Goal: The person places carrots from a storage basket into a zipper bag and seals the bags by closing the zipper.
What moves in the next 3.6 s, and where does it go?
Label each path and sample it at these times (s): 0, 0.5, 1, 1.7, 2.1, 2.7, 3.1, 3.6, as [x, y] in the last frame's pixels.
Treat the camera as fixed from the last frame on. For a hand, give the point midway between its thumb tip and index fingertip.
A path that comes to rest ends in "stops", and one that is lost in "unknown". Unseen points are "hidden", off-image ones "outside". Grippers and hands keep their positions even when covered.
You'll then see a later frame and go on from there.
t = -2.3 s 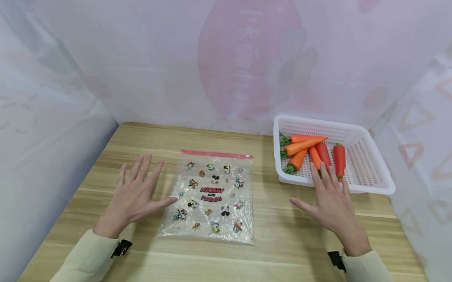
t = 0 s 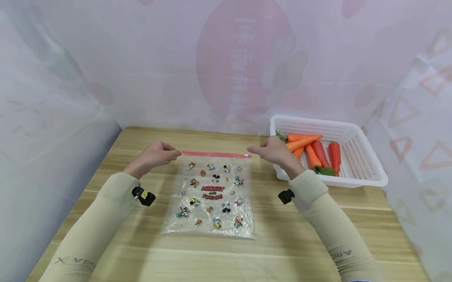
clear Mickey zipper bag with red seal: [212, 193] [212, 193] [212, 194] [212, 194] [210, 196] [208, 193] [209, 187] [210, 179]
left hand: [174, 152] [174, 151] [174, 156] [177, 158] [176, 156] [172, 154] [170, 147] [169, 137]
right hand: [249, 153] [242, 149] [240, 159] [241, 159] [244, 159] [242, 156] [242, 148] [246, 139]

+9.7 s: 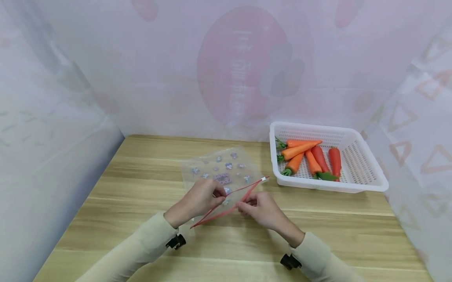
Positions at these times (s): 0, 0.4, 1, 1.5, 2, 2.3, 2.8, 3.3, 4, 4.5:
clear Mickey zipper bag with red seal: [223, 181] [219, 183] [213, 185] [213, 184] [213, 186] [209, 189] [208, 187] stops
left hand: [220, 198] [215, 194] [205, 189] [198, 189] [199, 192] [206, 193] stops
right hand: [232, 205] [232, 206] [239, 200] [244, 197] [243, 197] [241, 197] [248, 194] [263, 183] [280, 165] [285, 170]

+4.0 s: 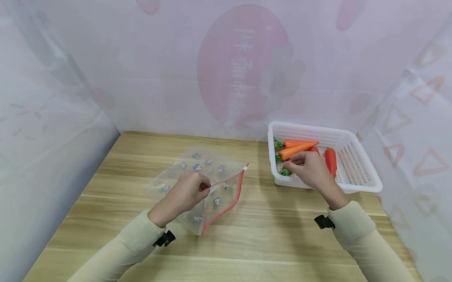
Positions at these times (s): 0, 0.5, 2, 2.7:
orange carrot with green top: [291, 162] [291, 162] [294, 161] [301, 159]
right hand: [278, 165] [284, 170] [286, 168] [296, 162]

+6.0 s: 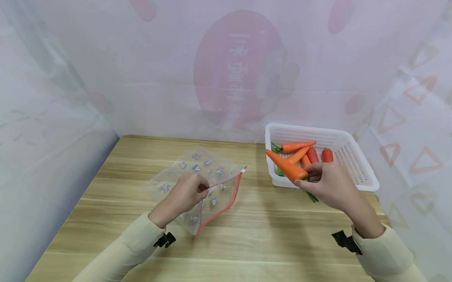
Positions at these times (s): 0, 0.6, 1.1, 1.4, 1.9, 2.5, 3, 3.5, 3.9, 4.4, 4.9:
orange carrot with green top: hidden [274, 191] [258, 202] [246, 200] [235, 200] [227, 197] [222, 195] [221, 195] stops

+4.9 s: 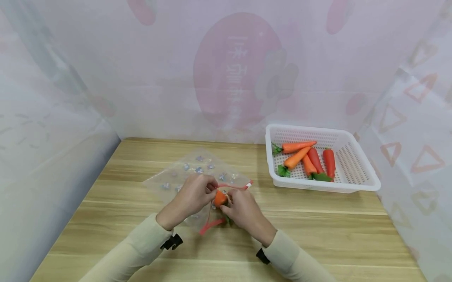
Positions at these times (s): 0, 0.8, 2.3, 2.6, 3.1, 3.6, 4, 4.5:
right hand: [217, 206] [233, 205] [279, 183] [286, 179] [298, 172] [306, 168] stops

